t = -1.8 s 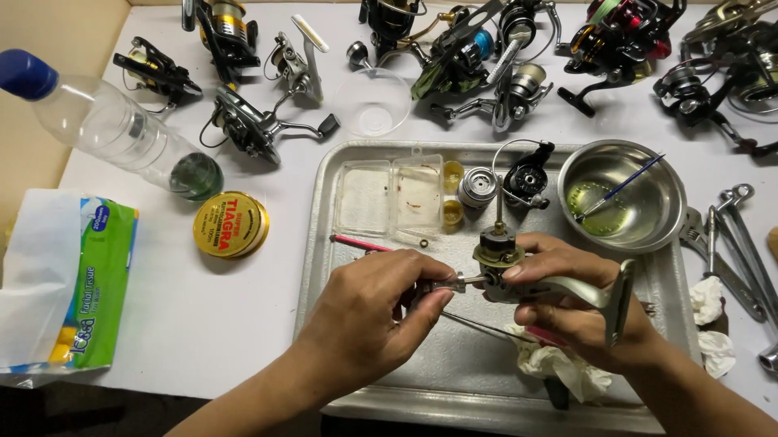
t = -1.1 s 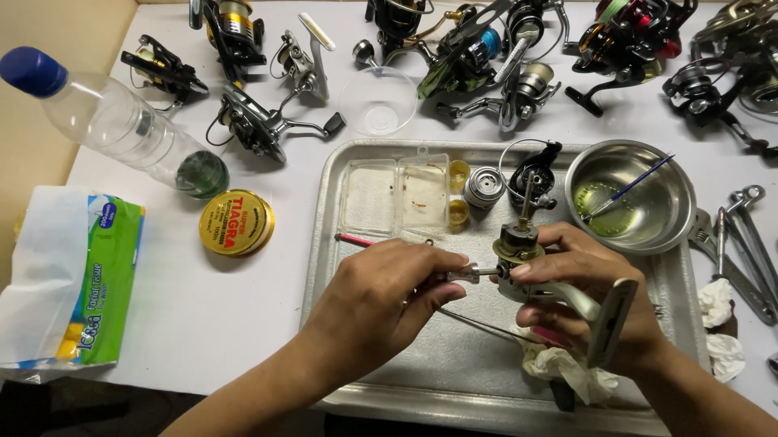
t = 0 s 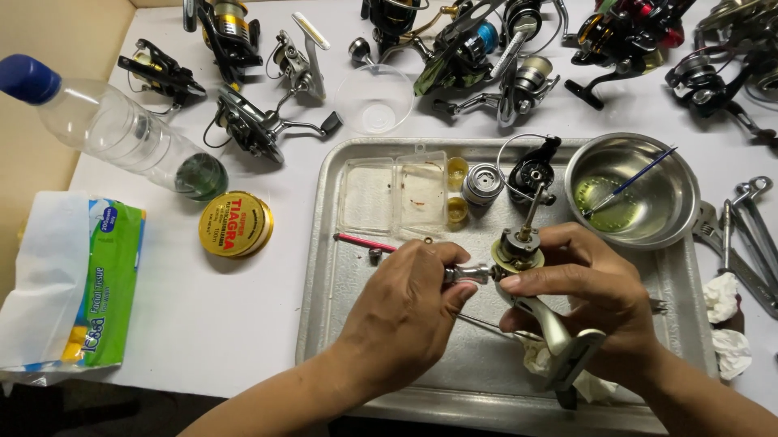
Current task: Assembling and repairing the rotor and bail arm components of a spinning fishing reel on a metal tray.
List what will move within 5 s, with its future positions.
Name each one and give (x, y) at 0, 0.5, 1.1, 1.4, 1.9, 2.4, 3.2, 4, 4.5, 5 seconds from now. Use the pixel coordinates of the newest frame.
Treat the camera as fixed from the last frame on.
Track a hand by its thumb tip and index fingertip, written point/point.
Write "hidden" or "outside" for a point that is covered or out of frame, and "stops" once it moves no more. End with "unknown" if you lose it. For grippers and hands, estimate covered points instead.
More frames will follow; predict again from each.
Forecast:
silver spinning reel body: (523, 279) (527, 271) (524, 270) (536, 253) (506, 284) (527, 259) (508, 278) (518, 269) (509, 277) (506, 279)
silver crank handle with black knob: (464, 274) (473, 268) (481, 261) (454, 259) (438, 279) (448, 275) (425, 264) (439, 280) (428, 257) (436, 299)
left hand: (469, 286)/(458, 260) (463, 279)/(454, 260) (461, 285)/(469, 259) (455, 307)/(450, 256) (425, 245)/(402, 247) (418, 330)/(435, 324) (420, 251)/(397, 237) (415, 325)/(406, 303) (416, 240)/(392, 225) (443, 360)/(420, 329)
right hand: (507, 332)/(513, 282) (514, 327)/(525, 277) (517, 325)/(521, 274) (523, 296)/(541, 254) (499, 325)/(500, 287) (515, 296)/(524, 259) (516, 310)/(511, 279) (522, 303)/(522, 262) (513, 310)/(513, 272) (519, 304)/(509, 272)

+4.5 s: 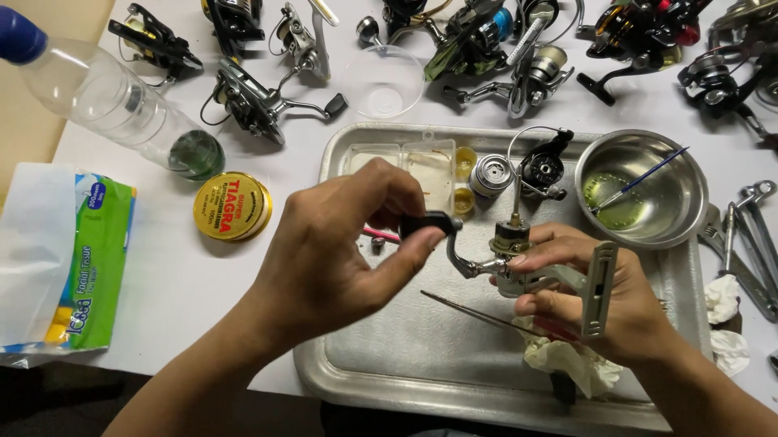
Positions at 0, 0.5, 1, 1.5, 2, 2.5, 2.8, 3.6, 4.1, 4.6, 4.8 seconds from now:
silver spinning reel body: (518, 273) (513, 275) (519, 268) (514, 281) (524, 264) (523, 268) (607, 204) (585, 217) (524, 266) (466, 297) (468, 297)
silver crank handle with black knob: (451, 250) (460, 295) (454, 297) (448, 252) (453, 284) (461, 273) (405, 273) (398, 293) (353, 329) stops
left hand: (436, 231)/(412, 214) (462, 358)/(439, 325) (434, 366)/(431, 330) (421, 236)/(415, 204) (446, 333)/(438, 284) (468, 285)/(445, 276) (412, 284)/(399, 276) (406, 307)/(394, 289) (453, 290)/(468, 242) (452, 294)/(456, 257) (458, 292)/(473, 254)
right hand: (521, 306)/(523, 268) (526, 301)/(518, 268) (524, 302)/(523, 264) (518, 315)/(515, 278) (527, 300)/(530, 264) (525, 308)/(527, 275) (613, 229)/(612, 193) (582, 244)/(595, 218) (500, 301)/(509, 272) (470, 326)/(470, 280) (476, 339)/(478, 276)

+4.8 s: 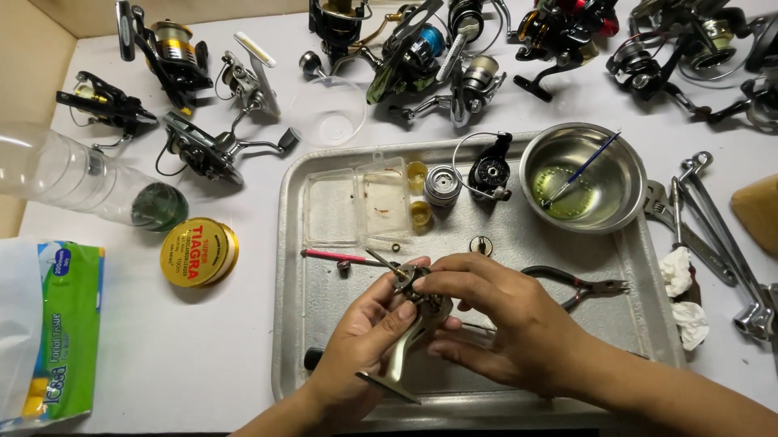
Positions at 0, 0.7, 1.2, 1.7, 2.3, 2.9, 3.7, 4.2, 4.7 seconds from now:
silver spinning reel body: (416, 308) (409, 321) (416, 299) (424, 297) (409, 272) stops
black rotor with wire bail arm: (489, 172) (489, 175) (490, 163) (518, 158) (490, 227) (444, 242) (454, 259) (434, 230) (454, 256)
left hand: (411, 304)/(426, 264) (418, 332)/(424, 286) (428, 305)/(419, 272) (442, 303)/(412, 280) (468, 283)/(455, 180) (465, 279)/(447, 198) (449, 283)/(450, 226) (446, 249)/(426, 201) (448, 264)/(450, 228)
right hand: (429, 348)/(420, 287) (493, 221)/(490, 127) (486, 205)/(490, 110) (532, 191)/(545, 90) (517, 271)/(510, 142) (492, 270)/(486, 256) (531, 239)/(517, 228) (497, 276)/(500, 283) (477, 289)/(487, 236)

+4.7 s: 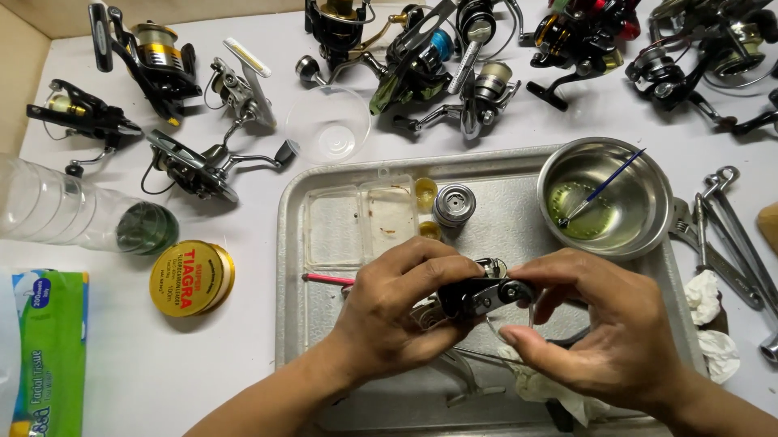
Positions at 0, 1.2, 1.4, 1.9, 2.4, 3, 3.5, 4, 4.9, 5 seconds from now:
black rotor with wire bail arm: (474, 295) (470, 297) (472, 300) (473, 300) (448, 268) stops
left hand: (471, 309)/(475, 273) (471, 300)/(469, 275) (475, 298)/(469, 279) (469, 305)/(472, 277) (473, 302)/(430, 257) (468, 303)/(445, 253) (448, 270)/(447, 234) (455, 279)/(451, 226) (466, 296)/(455, 237) (462, 290)/(451, 233)
right hand: (502, 335)/(513, 277) (509, 314)/(516, 259) (512, 317)/(517, 261) (521, 307)/(521, 265) (506, 313)/(517, 312) (544, 284)/(541, 293) (530, 272)/(530, 284) (533, 276)/(534, 290) (539, 291)/(532, 294) (540, 281)/(529, 292)

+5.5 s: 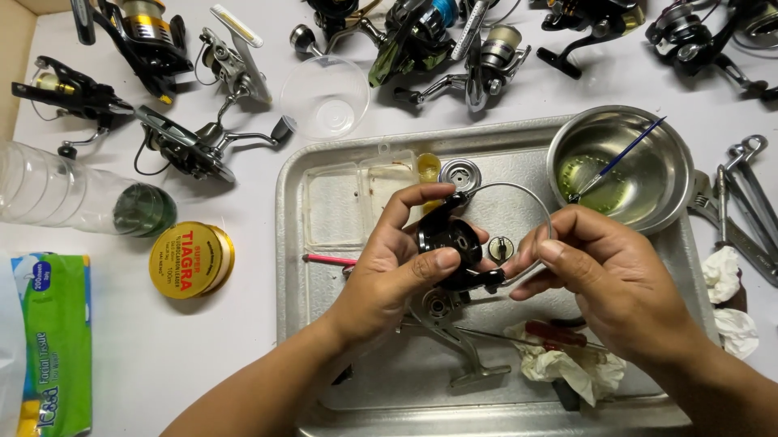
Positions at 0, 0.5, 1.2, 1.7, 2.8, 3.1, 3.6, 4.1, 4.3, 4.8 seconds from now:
black rotor with wire bail arm: (452, 248) (457, 255) (465, 274) (471, 279) (471, 271) (454, 251) (452, 259) (460, 272) (478, 280) (478, 289)
left hand: (453, 257)/(451, 193) (468, 266)/(462, 216) (460, 251)/(464, 241) (462, 254)/(470, 251) (462, 258)/(461, 244) (465, 266)/(440, 219) (478, 290)/(435, 221) (486, 304)/(448, 235) (497, 312)/(463, 255) (496, 311)/(454, 270)
right hand: (541, 244)/(532, 261) (534, 272)/(530, 279) (499, 300)/(512, 263) (509, 303)/(533, 269) (511, 300)/(546, 268) (511, 279)/(531, 247) (507, 289)/(521, 260) (502, 332)/(535, 272) (510, 340)/(551, 288) (505, 348)/(533, 333)

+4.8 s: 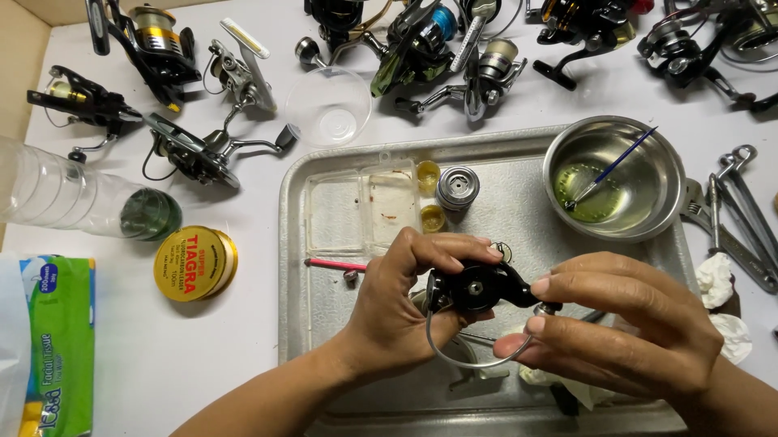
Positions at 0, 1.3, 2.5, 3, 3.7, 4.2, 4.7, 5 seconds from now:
black rotor with wire bail arm: (475, 289) (506, 279) (503, 299) (490, 341) (492, 347) (500, 280) (490, 313) (488, 316)
left hand: (493, 310)/(453, 270) (478, 307)/(473, 216) (497, 371)/(478, 240) (511, 386)/(459, 311) (504, 381)/(457, 322) (481, 335)/(455, 219) (481, 345)/(477, 298) (472, 348)/(466, 289)
right hand: (502, 347)/(529, 331) (541, 244)/(509, 273) (550, 289)/(529, 291) (529, 312)/(477, 267) (523, 318)/(474, 264) (525, 331)/(576, 284) (530, 348)/(549, 361) (560, 362)/(554, 377)

